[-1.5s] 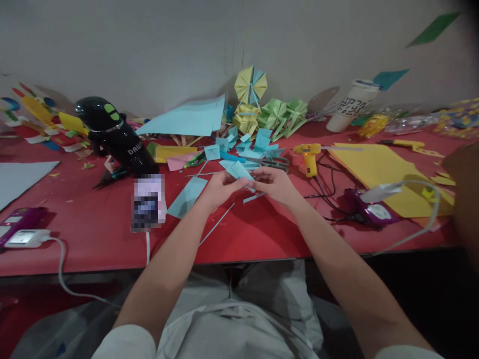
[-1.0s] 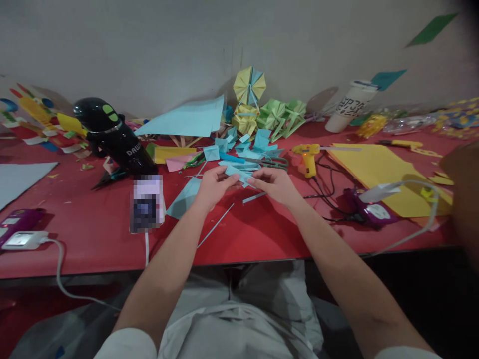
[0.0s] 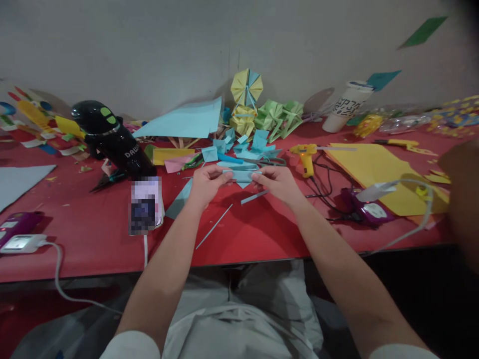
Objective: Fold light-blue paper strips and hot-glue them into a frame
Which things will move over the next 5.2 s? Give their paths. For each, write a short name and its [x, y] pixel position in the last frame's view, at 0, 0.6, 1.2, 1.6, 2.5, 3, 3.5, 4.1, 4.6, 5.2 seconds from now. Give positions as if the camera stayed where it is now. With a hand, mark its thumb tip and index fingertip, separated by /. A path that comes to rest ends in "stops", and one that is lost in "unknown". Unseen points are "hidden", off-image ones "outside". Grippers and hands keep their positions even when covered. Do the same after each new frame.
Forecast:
light-blue folded paper strip: [241, 176] [241, 175] [238, 176] [240, 176] [239, 173] [237, 173] [219, 166] stops
light-blue folded paper strip: hidden hidden hidden hidden hidden [272, 157] [268, 176] [248, 161] hidden hidden
left hand: [237, 173]/[231, 173] [237, 173]/[229, 175] [231, 174]/[225, 177] [229, 177]/[226, 178] [239, 180]/[234, 171] [234, 180]/[231, 170] [222, 167]/[220, 168] [230, 167]/[225, 168] [228, 167]/[225, 170] [231, 168]/[229, 173]
right hand: [251, 175]/[253, 183] [253, 173]/[252, 179] [252, 173]/[252, 177] [250, 172]/[255, 177] [248, 178]/[248, 169] [254, 170]/[258, 166] [246, 181]/[256, 174] [252, 172]/[250, 173] stops

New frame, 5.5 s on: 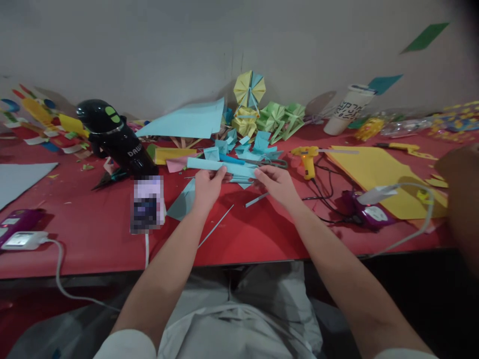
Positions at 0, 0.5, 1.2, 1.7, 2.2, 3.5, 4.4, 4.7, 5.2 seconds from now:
light-blue folded paper strip: [221, 167] [219, 166] [221, 165] [221, 165] [231, 166] [241, 176] stops
left hand: [228, 166]/[228, 172] [226, 165]/[226, 170] [226, 163]/[225, 169] [227, 163]/[224, 169] [234, 168]/[229, 168] [232, 173]/[230, 176] [238, 174]/[237, 176] [245, 178]/[244, 177] [245, 177]/[241, 177]
right hand: [253, 171]/[252, 175] [254, 170]/[255, 183] [256, 170]/[258, 183] [254, 171]/[262, 189] [255, 171]/[254, 181] [249, 177]/[251, 172] [251, 176]/[252, 176] stops

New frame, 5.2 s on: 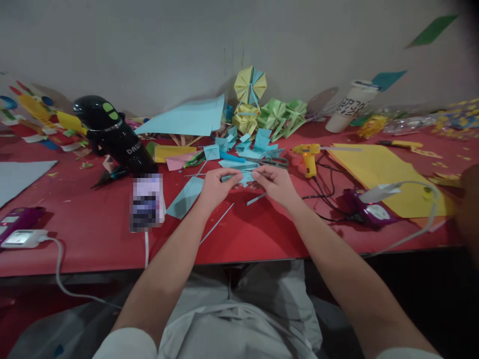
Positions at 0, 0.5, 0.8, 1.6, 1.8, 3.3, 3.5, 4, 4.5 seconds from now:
light-blue folded paper strip: [242, 177] [239, 174] [239, 174] [240, 173] [239, 173] [239, 179] [240, 190] [242, 214] [233, 195]
light-blue folded paper strip: hidden hidden hidden hidden hidden [266, 172] [264, 176] [256, 167] hidden
left hand: [245, 175]/[242, 175] [226, 172]/[227, 175] [224, 173]/[226, 176] [229, 167]/[229, 166] [227, 169]/[228, 166] [239, 168]/[240, 194] [247, 179]/[248, 192] [251, 192]/[240, 186] [232, 186]/[234, 185]
right hand: [252, 174]/[252, 176] [253, 171]/[252, 173] [252, 173]/[252, 173] [252, 172]/[251, 174] [252, 174]/[248, 177] [258, 168]/[261, 166] [259, 167]/[260, 167] [246, 178]/[242, 171] [264, 175]/[266, 173]

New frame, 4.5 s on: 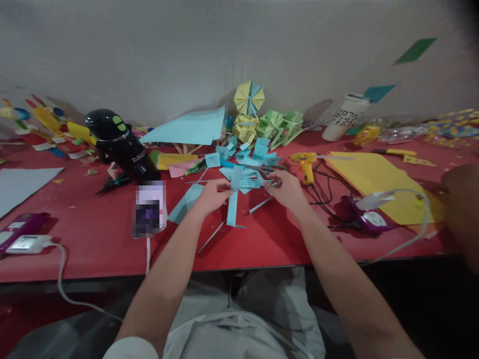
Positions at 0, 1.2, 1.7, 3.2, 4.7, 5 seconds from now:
light-blue folded paper strip: [234, 201] [230, 203] [231, 203] [231, 205] [219, 212] [220, 210]
rolled light-blue paper stick: hidden hidden hidden [247, 188] [260, 174] [258, 177]
left hand: [232, 192]/[234, 192] [228, 199]/[232, 195] [228, 199]/[230, 194] [226, 202]/[232, 187] [221, 203]/[224, 201] [222, 201]/[224, 202]
right hand: [263, 182]/[265, 180] [264, 188]/[256, 183] [270, 183]/[264, 179] [263, 192]/[267, 189] [270, 176]/[272, 176] [264, 180]/[262, 180]

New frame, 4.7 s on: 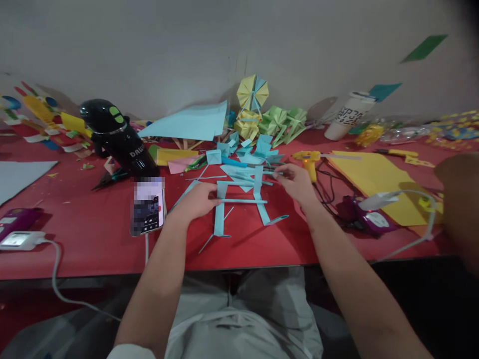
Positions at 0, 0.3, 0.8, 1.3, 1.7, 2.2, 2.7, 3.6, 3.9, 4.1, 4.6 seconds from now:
light-blue folded paper strip: [220, 210] [221, 208] [222, 205] [220, 206] [219, 206] [221, 203] stops
rolled light-blue paper stick: [262, 172] [260, 174] [267, 162] [274, 168] [288, 199] stops
yellow hot glue gun: [308, 161] [308, 161] [308, 161] [308, 161] [308, 161] [311, 158] [321, 157] [246, 183] stops
left hand: [222, 200]/[225, 199] [223, 199]/[225, 199] [223, 197]/[222, 199] [219, 196]/[221, 197] [219, 197]/[220, 198] [224, 196]/[222, 197] [222, 197]/[217, 199] [219, 188]/[219, 191] [219, 187]/[219, 190] stops
right hand: [272, 174]/[274, 174] [266, 178]/[264, 178] [273, 171]/[273, 169] [282, 177]/[282, 177] [305, 197]/[305, 197] [306, 171]/[311, 170] [311, 175]/[314, 168] [248, 193]/[243, 184] [247, 195]/[243, 186] [245, 194]/[241, 184] [244, 193]/[238, 183]

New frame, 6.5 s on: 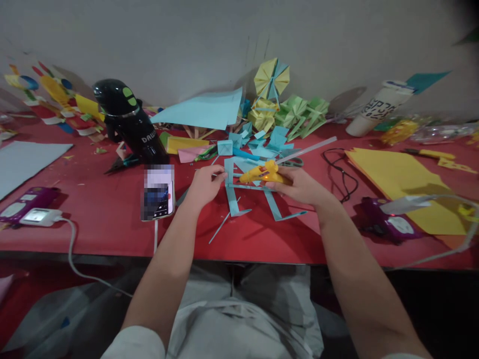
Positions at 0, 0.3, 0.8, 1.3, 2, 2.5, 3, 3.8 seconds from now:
yellow hot glue gun: [263, 174] [281, 170] [293, 170] [282, 169] [295, 149] [333, 153] [329, 158] [329, 158]
right hand: [264, 184]/[261, 176] [281, 184]/[278, 178] [292, 183]/[288, 177] [281, 182]/[276, 172] [287, 164]/[285, 156] [320, 159]/[325, 155] unknown

